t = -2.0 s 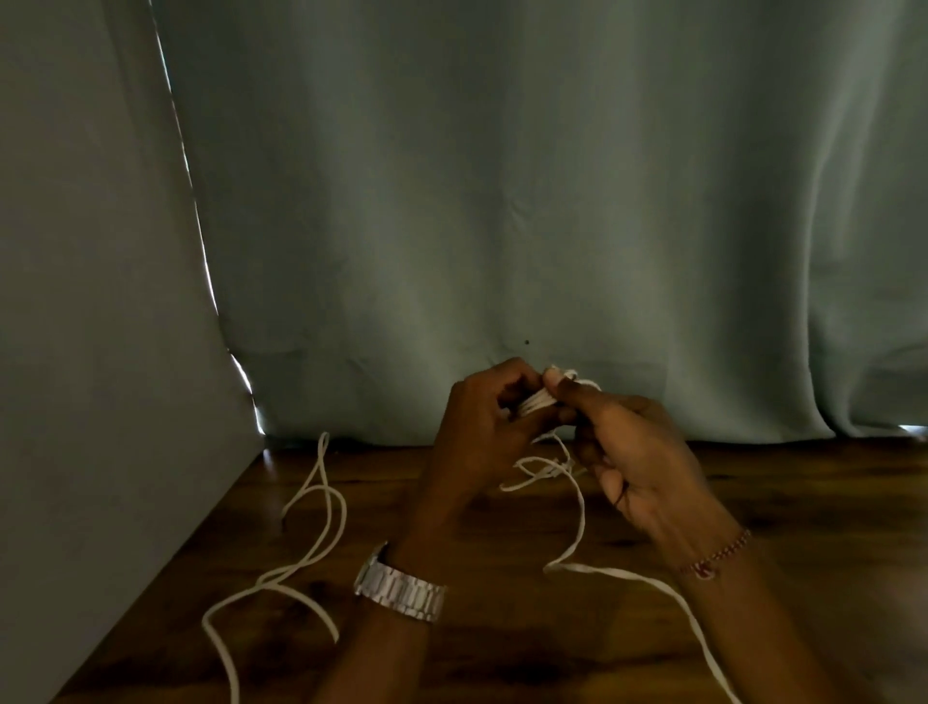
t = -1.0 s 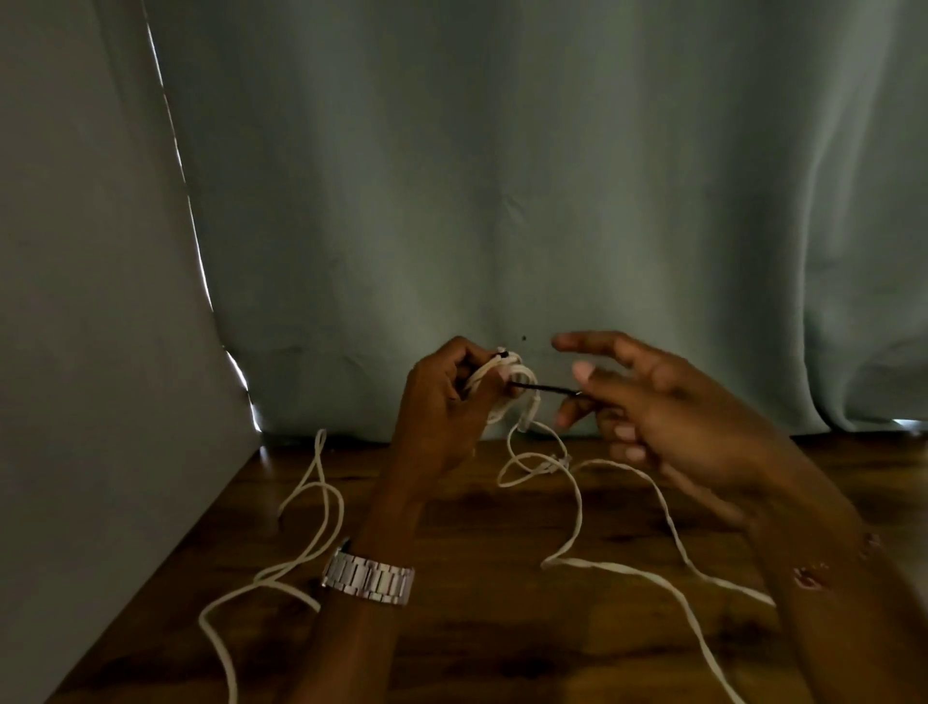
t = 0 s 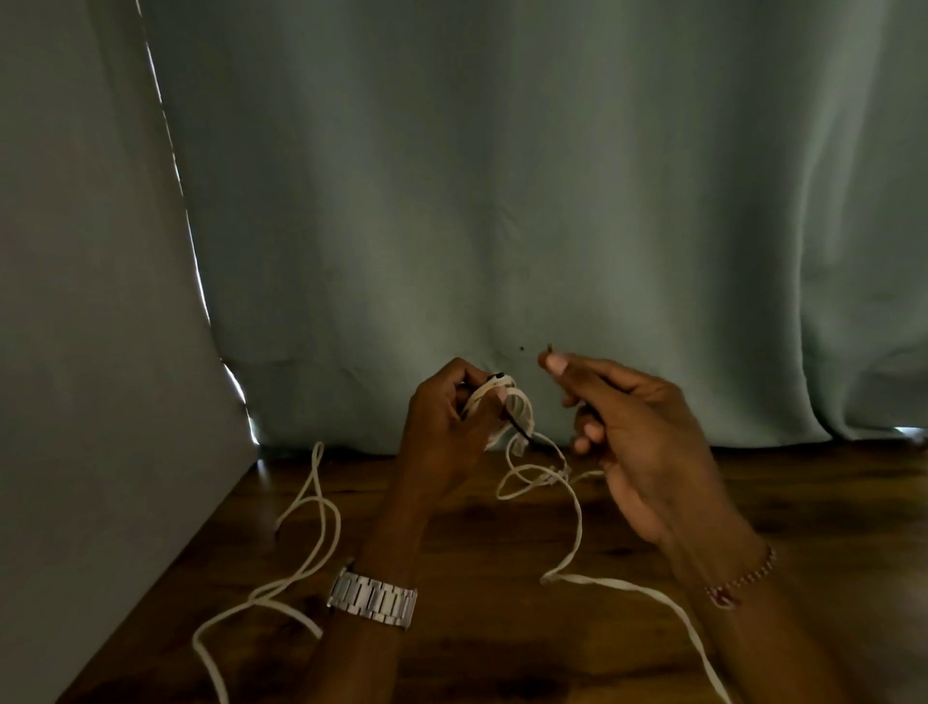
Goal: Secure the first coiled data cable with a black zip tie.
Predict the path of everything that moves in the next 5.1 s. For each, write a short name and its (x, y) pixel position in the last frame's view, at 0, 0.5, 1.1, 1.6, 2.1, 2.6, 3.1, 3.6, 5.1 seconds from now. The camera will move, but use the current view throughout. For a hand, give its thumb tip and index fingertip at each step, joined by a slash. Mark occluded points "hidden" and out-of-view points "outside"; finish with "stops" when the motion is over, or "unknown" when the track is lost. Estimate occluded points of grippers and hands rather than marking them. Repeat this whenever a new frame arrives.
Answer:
coiled white data cable: (503, 408) (511, 374) (515, 370) (520, 373) (524, 379) (536, 431) (537, 478) stops
black zip tie: (528, 440) (547, 436) (577, 454) (592, 464) (593, 464) (579, 468) (577, 382) (541, 375) (588, 349)
left hand: (506, 387)/(497, 392) (533, 368)/(517, 370) (545, 368)/(527, 367) (553, 372)/(535, 374) (561, 378)/(547, 380) (552, 425)/(547, 422) (551, 453)/(551, 454) (537, 438)/(539, 439) (556, 433)/(560, 416)
right hand: (554, 367)/(545, 360) (539, 376)/(533, 374) (544, 375)/(541, 368) (548, 377)/(539, 373) (555, 363)/(552, 355) (562, 364)/(541, 365) (649, 317)/(617, 313) (543, 394)/(534, 389) (568, 378)/(569, 388)

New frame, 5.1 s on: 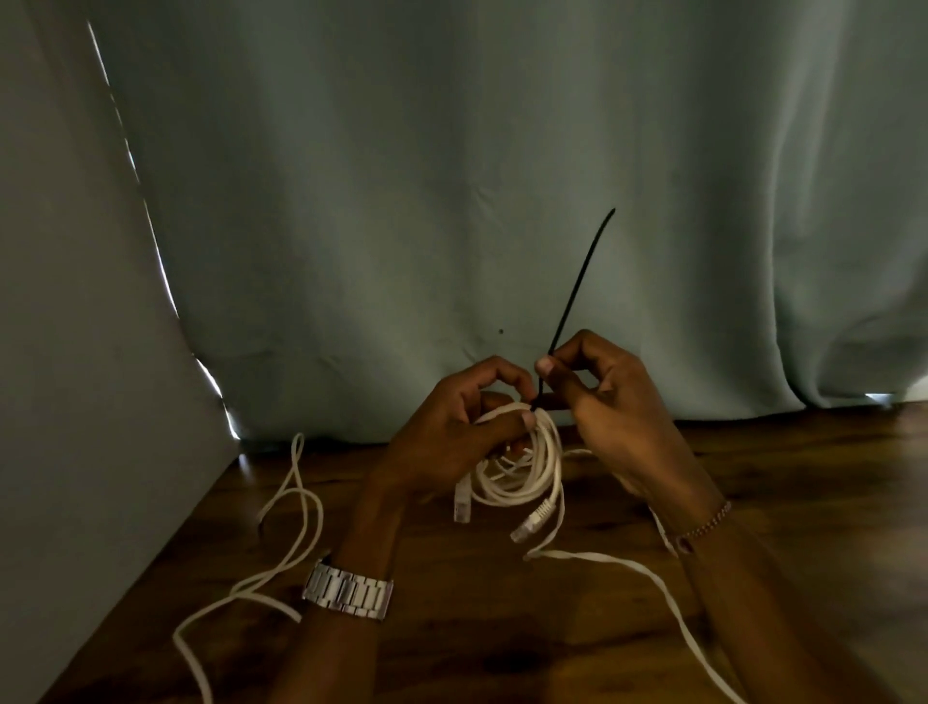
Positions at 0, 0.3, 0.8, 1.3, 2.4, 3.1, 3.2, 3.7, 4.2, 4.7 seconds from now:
coiled white data cable: (516, 457) (519, 468) (524, 459) (521, 474) (526, 484) (542, 487) (539, 488) (540, 492) (541, 491) (552, 471)
black zip tie: (561, 327) (560, 343) (564, 333) (554, 335) (561, 339) (556, 333) (552, 337) (560, 348) (562, 345) (582, 349)
left hand: (532, 412)/(535, 395) (535, 443)/(533, 408) (539, 422)/(536, 388) (543, 441)/(536, 407) (536, 459)/(541, 419) (542, 442)/(547, 414) (541, 445)/(543, 421) (544, 452)/(546, 427) (540, 454)/(547, 423) (544, 422)/(564, 391)
right hand: (543, 357)/(544, 367) (544, 361)/(548, 378) (550, 353)/(547, 363) (540, 361)/(540, 374) (545, 364)/(548, 380) (542, 360)/(545, 375) (541, 366)/(543, 379) (549, 371)/(551, 387) (550, 373)/(552, 389) (567, 358)/(564, 378)

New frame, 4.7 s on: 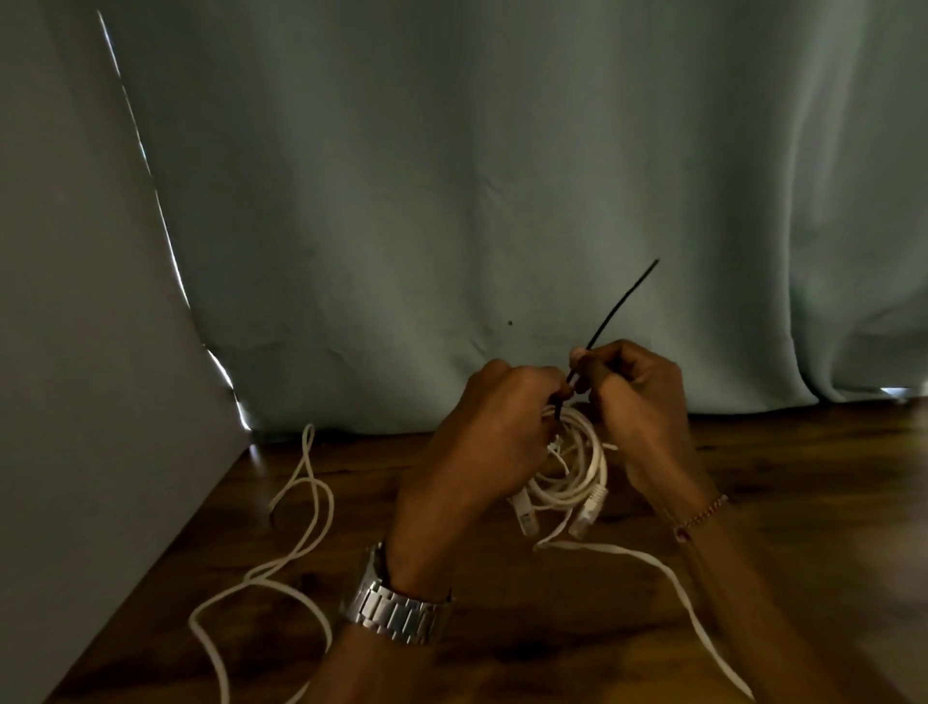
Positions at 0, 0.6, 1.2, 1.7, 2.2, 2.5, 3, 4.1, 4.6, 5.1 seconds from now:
coiled white data cable: (563, 462) (538, 438) (512, 436) (520, 427) (536, 415) (526, 419) (529, 419) (526, 406) (519, 422) (517, 418)
black zip tie: (593, 340) (535, 446) (505, 400) (526, 418) (530, 390) (549, 395) (563, 374) (512, 345) (504, 394) (506, 387)
left hand: (555, 413)/(575, 382) (522, 390)/(537, 391) (512, 402)/(509, 385) (523, 388)/(510, 374) (517, 351)/(516, 371) (522, 363)/(520, 378) (542, 373)/(521, 375) (519, 348)/(512, 357) (511, 366)/(503, 385) (508, 354)/(507, 389)
right hand: (578, 349)/(575, 370) (554, 354)/(556, 380) (510, 418)/(525, 397) (515, 415)/(508, 421) (534, 380)/(512, 393) (551, 346)/(533, 358) (560, 328)/(541, 338) (537, 357)/(533, 354) (524, 398)/(517, 389) (512, 401)/(502, 401)

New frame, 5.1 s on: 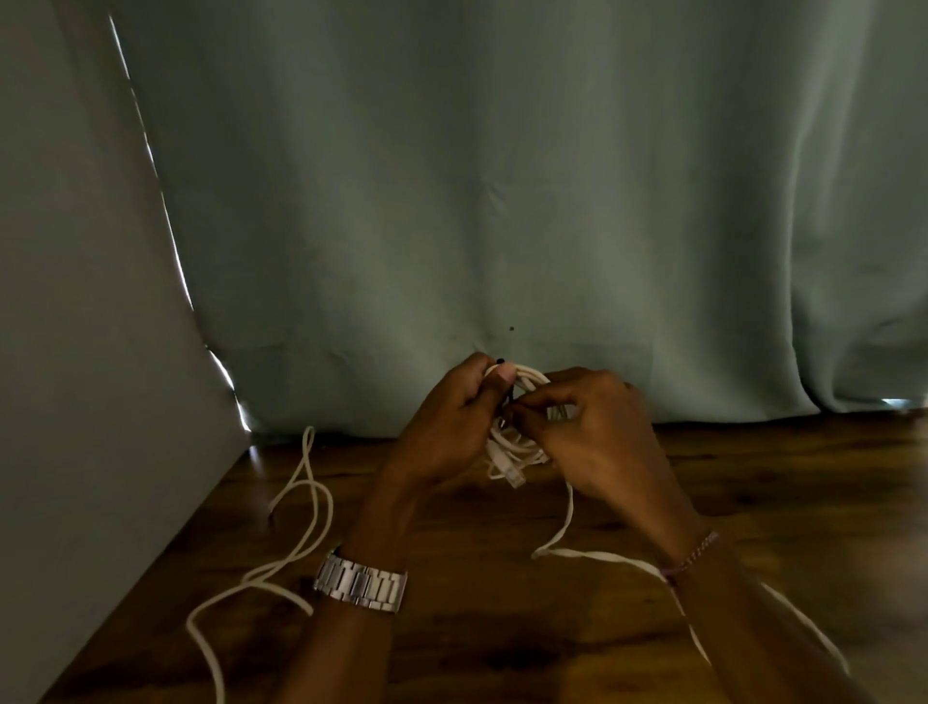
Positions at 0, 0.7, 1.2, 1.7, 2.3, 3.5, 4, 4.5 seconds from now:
coiled white data cable: (518, 424) (548, 432) (553, 433) (554, 431) (555, 423) (533, 414) (565, 415) (550, 408)
black zip tie: (508, 393) (543, 379) (578, 380) (553, 350) (559, 377) (519, 356) (551, 361) (547, 355)
left hand: (510, 360)/(508, 395) (532, 373)/(527, 375) (569, 379)/(547, 381) (564, 385)/(544, 381) (567, 390)/(550, 356) (526, 361)/(527, 381) (561, 371)/(546, 380) (555, 367)/(543, 373)
right hand: (512, 407)/(503, 407) (554, 380)/(535, 394) (567, 352)/(544, 361) (580, 349)/(545, 356) (581, 378)/(541, 369) (518, 402)/(511, 409) (579, 350)/(558, 362) (586, 319)/(552, 328)

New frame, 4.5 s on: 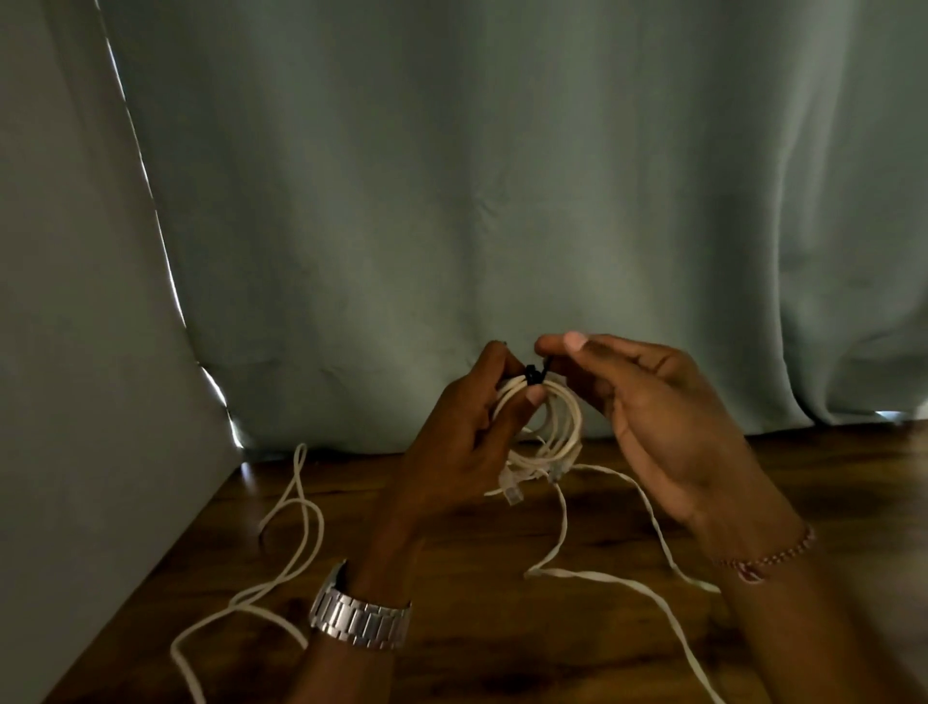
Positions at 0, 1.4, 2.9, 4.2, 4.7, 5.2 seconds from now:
coiled white data cable: (539, 427) (530, 394) (538, 403) (527, 387) (529, 382) (523, 376)
black zip tie: (535, 375) (542, 374) (545, 380) (546, 395) (551, 388) (547, 386)
left hand: (544, 385)/(532, 392) (547, 384)/(541, 373) (556, 390)/(547, 378) (543, 405)/(545, 391) (546, 398)/(552, 381) (545, 402)/(542, 369)
right hand: (573, 339)/(540, 347) (555, 390)/(554, 369) (561, 394)/(590, 341) (565, 404)/(584, 365) (571, 393)/(567, 395) (558, 377)/(560, 396)

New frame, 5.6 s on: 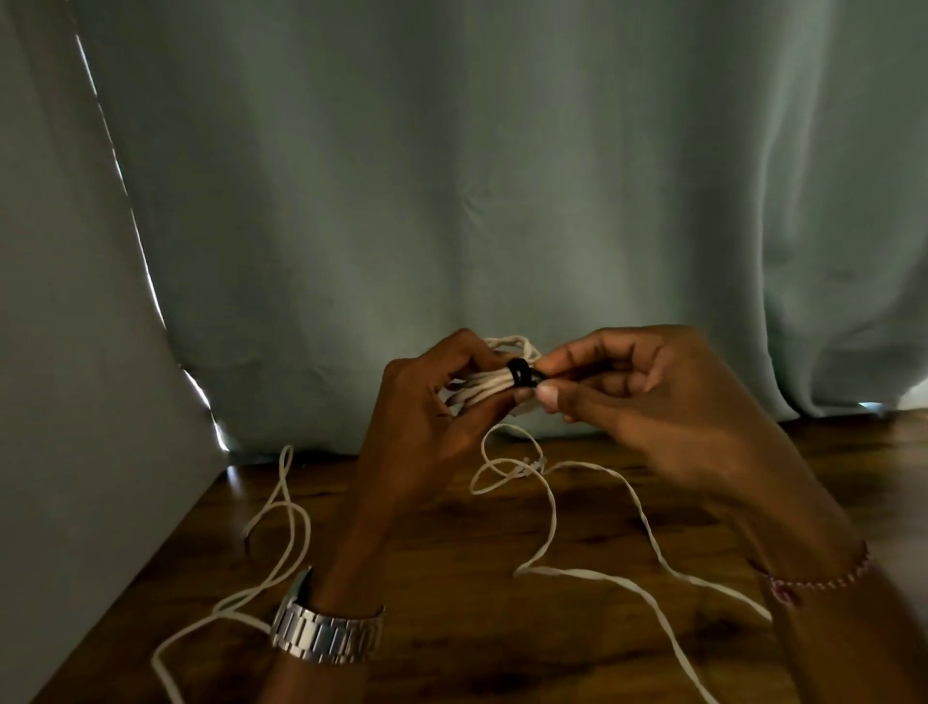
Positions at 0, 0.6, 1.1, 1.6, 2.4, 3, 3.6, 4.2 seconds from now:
coiled white data cable: (494, 377) (494, 378) (502, 389) (517, 406) (537, 415) (531, 398) (538, 454) (542, 453)
black zip tie: (522, 373) (520, 375) (526, 377) (542, 396) (556, 407) (548, 415) (540, 408) (546, 437)
left hand: (525, 385)/(506, 369) (523, 389)/(506, 373) (533, 392)/(519, 364) (545, 412)/(539, 379) (563, 427)/(531, 366) (554, 434)/(533, 359) (549, 422)/(535, 375) (557, 459)/(542, 404)
right hand: (542, 390)/(537, 370) (537, 373)/(533, 370) (545, 380)/(539, 365) (553, 398)/(548, 397) (565, 421)/(536, 344) (551, 436)/(550, 399) (552, 409)/(530, 399) (538, 426)/(540, 431)

